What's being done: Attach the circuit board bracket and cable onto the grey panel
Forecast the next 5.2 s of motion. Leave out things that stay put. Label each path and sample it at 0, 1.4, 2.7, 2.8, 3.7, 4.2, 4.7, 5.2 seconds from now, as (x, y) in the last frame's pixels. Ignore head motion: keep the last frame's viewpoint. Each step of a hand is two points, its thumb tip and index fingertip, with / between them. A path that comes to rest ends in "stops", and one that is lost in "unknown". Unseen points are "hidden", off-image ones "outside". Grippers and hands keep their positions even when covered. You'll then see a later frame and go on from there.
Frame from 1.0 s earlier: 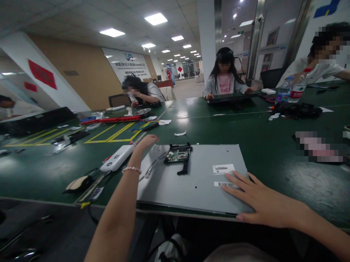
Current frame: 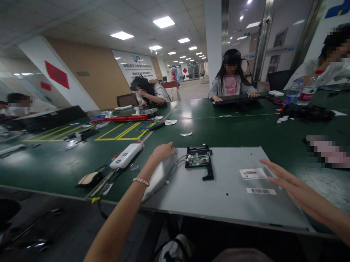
grey metal panel: hidden (241, 195) (239, 189) (239, 189) (239, 184) (239, 172) (237, 169) (237, 166)
black bracket with circuit board: hidden (216, 171) (215, 167) (215, 167) (218, 162) (219, 155) (221, 152) (222, 149)
grey wire cable: hidden (190, 193) (189, 185) (189, 185) (192, 177) (195, 166) (197, 164) (198, 161)
small white tape piece: hidden (203, 154) (176, 138) stops
right hand: (270, 178)/(262, 162) (268, 236)/(242, 220) (259, 222)/(238, 205) (259, 220)/(239, 203) (241, 226)/(240, 200) (245, 210)/(238, 187) (294, 157)/(285, 148) (297, 148)/(291, 141)

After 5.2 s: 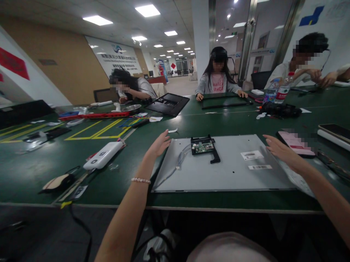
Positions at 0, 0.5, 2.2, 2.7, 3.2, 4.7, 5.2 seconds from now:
black bracket with circuit board: (203, 146) (208, 146) (208, 146) (208, 146) (208, 146) (215, 154) (215, 153)
grey wire cable: (179, 159) (185, 164) stops
left hand: (167, 131)/(168, 133) (175, 134)/(176, 134) unknown
right hand: (268, 142)/(264, 136) (224, 153)/(218, 131) unknown

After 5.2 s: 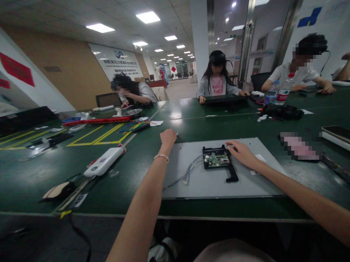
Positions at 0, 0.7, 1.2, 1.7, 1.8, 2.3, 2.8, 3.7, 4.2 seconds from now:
long white tape strip: (177, 134) (194, 136) (210, 137) (207, 140) (208, 140) (212, 144) (214, 145) (217, 150) (218, 151)
left hand: (173, 133)/(172, 134) (178, 131)/(178, 133) (207, 140)/(210, 140) (204, 143)/(207, 141) (205, 143)/(209, 141) (215, 152)/(217, 152) stops
right hand: (229, 148)/(225, 145) (225, 166)/(220, 143) (225, 167)/(221, 143) (225, 168)/(221, 143) (225, 164)/(221, 143) (225, 155)/(218, 148) (224, 152)/(219, 153) (223, 156)/(219, 157) (224, 157)/(219, 158)

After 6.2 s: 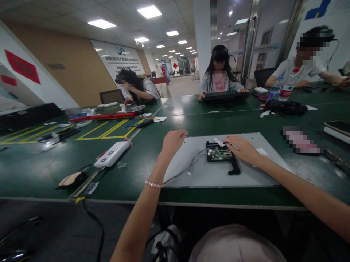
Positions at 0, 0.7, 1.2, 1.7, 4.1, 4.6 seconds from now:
grey wire cable: (191, 164) (191, 164) (191, 164) (191, 164) (186, 169) (184, 162)
right hand: (229, 146)/(222, 143) (230, 145)/(223, 143) (230, 145)/(224, 142) (230, 145)/(224, 142) (257, 145)/(252, 141) (250, 147)/(246, 144)

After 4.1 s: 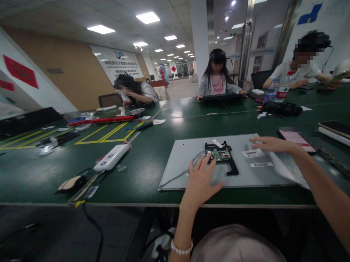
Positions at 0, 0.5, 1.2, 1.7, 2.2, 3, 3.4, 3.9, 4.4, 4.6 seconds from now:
grey metal panel: (219, 161) (211, 159) (190, 163) (182, 162) (174, 161) (170, 161) stops
black bracket with circuit board: (219, 154) (212, 152) (185, 156) (178, 156) (170, 155) (166, 156) stops
grey wire cable: (185, 171) (184, 163) (157, 166) (148, 166) (141, 166) (137, 167) stops
long white tape strip: (218, 143) (212, 143) (190, 146) (183, 145) (176, 146) (172, 145) (175, 140) (170, 147) (167, 126) (173, 134)
left hand: (222, 183)/(217, 161) (218, 186)/(218, 160) (215, 174)/(211, 158) (215, 174)/(211, 157) (213, 175)/(211, 158) (209, 173)/(213, 163) (178, 139)/(178, 137) (169, 148)/(171, 148) (165, 130)/(167, 130) (164, 137)/(165, 134)
right hand: (254, 145)/(249, 142) (247, 147)/(243, 145) (232, 175)/(222, 157) (218, 174)/(212, 155) (207, 172)/(203, 155) (204, 172)/(199, 156) (199, 172)/(196, 155) (199, 172)/(197, 156) unknown

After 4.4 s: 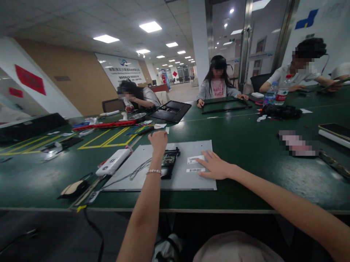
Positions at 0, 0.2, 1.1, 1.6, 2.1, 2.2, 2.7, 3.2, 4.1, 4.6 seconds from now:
grey wire cable: (137, 170) (137, 170) (132, 173) (129, 176) (129, 176) (143, 167) (150, 161) (148, 161) (137, 171) (137, 171)
long white tape strip: (167, 130) (173, 138) stops
small white tape piece: hidden hidden hidden hidden hidden hidden hidden (145, 170) (163, 136) (166, 142)

